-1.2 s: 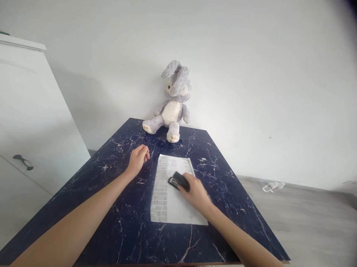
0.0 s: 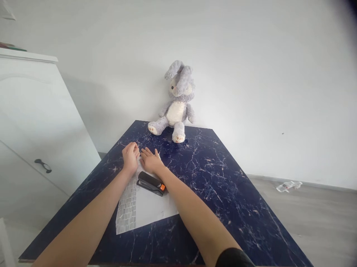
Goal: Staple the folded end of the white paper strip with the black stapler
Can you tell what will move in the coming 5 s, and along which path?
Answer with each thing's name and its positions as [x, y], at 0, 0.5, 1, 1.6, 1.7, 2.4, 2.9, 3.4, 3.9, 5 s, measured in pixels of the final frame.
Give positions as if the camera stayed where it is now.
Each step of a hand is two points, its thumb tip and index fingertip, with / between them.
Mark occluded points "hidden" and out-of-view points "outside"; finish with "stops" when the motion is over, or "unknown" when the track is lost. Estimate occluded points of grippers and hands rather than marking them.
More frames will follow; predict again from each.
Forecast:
black stapler with orange button: [151, 184] [151, 184] [185, 186] [180, 177] [179, 177] [174, 165] [182, 162] [176, 165] [180, 172] [179, 170]
white printed paper sheet: [146, 199] [163, 195] [179, 192] [178, 186] stops
small strip of metal staples: hidden hidden [145, 151] [145, 151] [145, 151] [145, 151] [145, 151] [145, 151] [144, 150] [158, 154]
left hand: [137, 144]/[136, 150] [147, 147]/[147, 153] [172, 174]/[176, 167] [168, 162]/[171, 160] [163, 155]/[169, 156] [166, 154]/[169, 157] [164, 154]/[163, 154] [174, 171]/[175, 171] [144, 151]/[144, 147] [155, 152]/[157, 150]
right hand: [141, 159]/[139, 153] [164, 170]/[159, 163] [186, 190]/[185, 180] [191, 183]/[181, 177] [191, 182]/[180, 175] [184, 168]/[173, 162] [184, 166]/[181, 162] [180, 175]/[173, 169] [210, 157]/[211, 160] [183, 176]/[175, 165]

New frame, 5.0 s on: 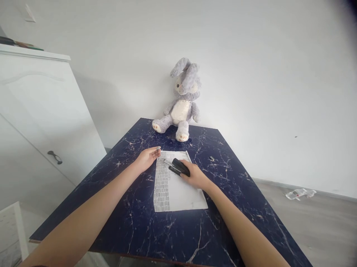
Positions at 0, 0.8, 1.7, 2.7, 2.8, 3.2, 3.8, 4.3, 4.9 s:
left hand: [157, 149]/[159, 147] [163, 150]/[166, 152] [162, 150]/[167, 149] [160, 147]/[164, 147] [163, 150]/[165, 148] [171, 164]/[173, 163] [171, 165]/[173, 165] [171, 165]/[174, 165] [168, 174]/[172, 165]

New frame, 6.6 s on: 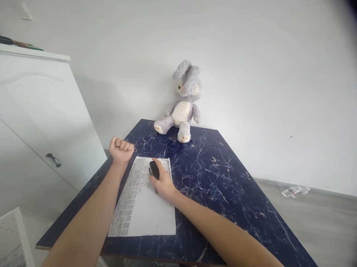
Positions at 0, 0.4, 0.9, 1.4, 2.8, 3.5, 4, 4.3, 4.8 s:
black stapler with orange button: [155, 171] [180, 185] [213, 187] stops
white printed paper sheet: [146, 198] [173, 212] [210, 211] [211, 212] [211, 212] [211, 212] [211, 212] [211, 212] [209, 209]
left hand: [115, 136]/[117, 148] [120, 137]/[120, 148] [125, 137]/[123, 148] [127, 137]/[125, 148] [153, 151]/[155, 149] [152, 150]/[154, 150] [151, 151]/[154, 150] stops
right hand: [152, 178]/[153, 159] [180, 190]/[177, 169] [212, 185]/[209, 172] [217, 167]/[214, 162] [215, 162]/[216, 162] [213, 164]/[208, 172] [214, 164]/[211, 173] [213, 164]/[209, 173] [210, 161]/[206, 171]

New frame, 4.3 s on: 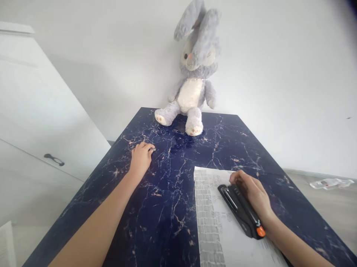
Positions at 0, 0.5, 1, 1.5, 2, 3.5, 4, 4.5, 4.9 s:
black stapler with orange button: [242, 211] [242, 211] [242, 211] [242, 211] [242, 211] [242, 211] [242, 211] [203, 200] [202, 201]
white printed paper sheet: [231, 222] [229, 223] [194, 212] [199, 227] stops
small strip of metal staples: [152, 149] [151, 146] [167, 154] [191, 175] hidden hidden [171, 158] [173, 160] [179, 162]
left hand: [152, 150]/[155, 149] [150, 147]/[152, 146] [166, 156]/[168, 153] [197, 190]/[197, 178] [188, 176]/[189, 175] [200, 204]/[197, 204] [171, 159]/[175, 159] [173, 160]/[175, 156] [177, 164]/[181, 158]
right hand: [239, 171]/[232, 183] [235, 169]/[227, 180] [202, 165]/[196, 171] [200, 187]/[191, 188] [234, 159]/[227, 157] [195, 204]/[194, 195] [225, 176]/[213, 165] [191, 199]/[185, 179] [211, 173]/[201, 166]

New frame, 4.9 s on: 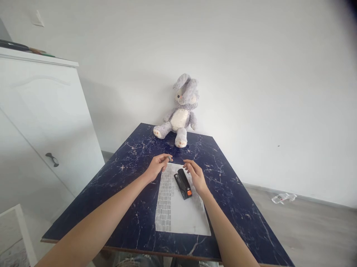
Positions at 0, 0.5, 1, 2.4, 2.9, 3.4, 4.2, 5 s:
black stapler with orange button: [183, 184] [183, 184] [183, 184] [184, 182] [186, 174] [188, 180] [182, 184] [181, 184]
white printed paper sheet: [180, 200] [180, 200] [180, 200] [180, 200] [189, 193] [190, 192] [184, 197] [184, 197]
small strip of metal staples: [171, 159] [176, 168] hidden [169, 166] [170, 170] [169, 168] [170, 166] hidden
left hand: [170, 159]/[172, 157] [179, 170]/[178, 169] [169, 156]/[169, 161] [175, 170]/[175, 167] [173, 173]/[173, 171] [174, 170]/[173, 169] [175, 166]/[175, 166] [172, 171]/[173, 167]
right hand: [189, 164]/[184, 162] [180, 171]/[177, 168] [198, 161]/[197, 163] [181, 178]/[181, 164] [185, 178]/[186, 172] [181, 184]/[185, 176] [193, 166]/[192, 165] [175, 176]/[176, 169]

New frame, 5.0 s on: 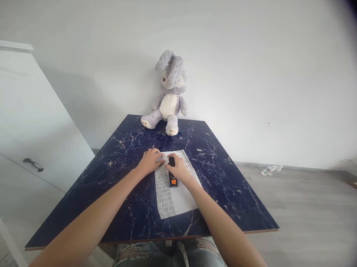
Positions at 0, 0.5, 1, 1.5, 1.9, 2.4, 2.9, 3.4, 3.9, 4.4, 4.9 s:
black stapler with orange button: [172, 172] [173, 172] [176, 173] [185, 156] [194, 157] [185, 165] [182, 166] [177, 167] [176, 168] [183, 166] [196, 168]
white printed paper sheet: [176, 185] [176, 185] [176, 185] [172, 183] [168, 179] [166, 181] [163, 177] stops
left hand: [164, 161]/[164, 156] [164, 160]/[165, 156] [164, 161]/[165, 157] [161, 159]/[164, 156] [156, 157]/[162, 153] [175, 178]/[181, 164] [172, 174]/[178, 163] [172, 178]/[179, 165] [172, 178]/[179, 165] [171, 177]/[177, 168] [172, 180]/[179, 165]
right hand: [166, 166]/[167, 158] [169, 165]/[168, 161] [171, 170]/[168, 158] [188, 156]/[183, 149] [196, 158]/[190, 149] [184, 167]/[175, 158] [179, 169]/[171, 160] [173, 162]/[174, 167] [174, 161]/[175, 166] [171, 166]/[172, 164] [192, 170]/[193, 166]

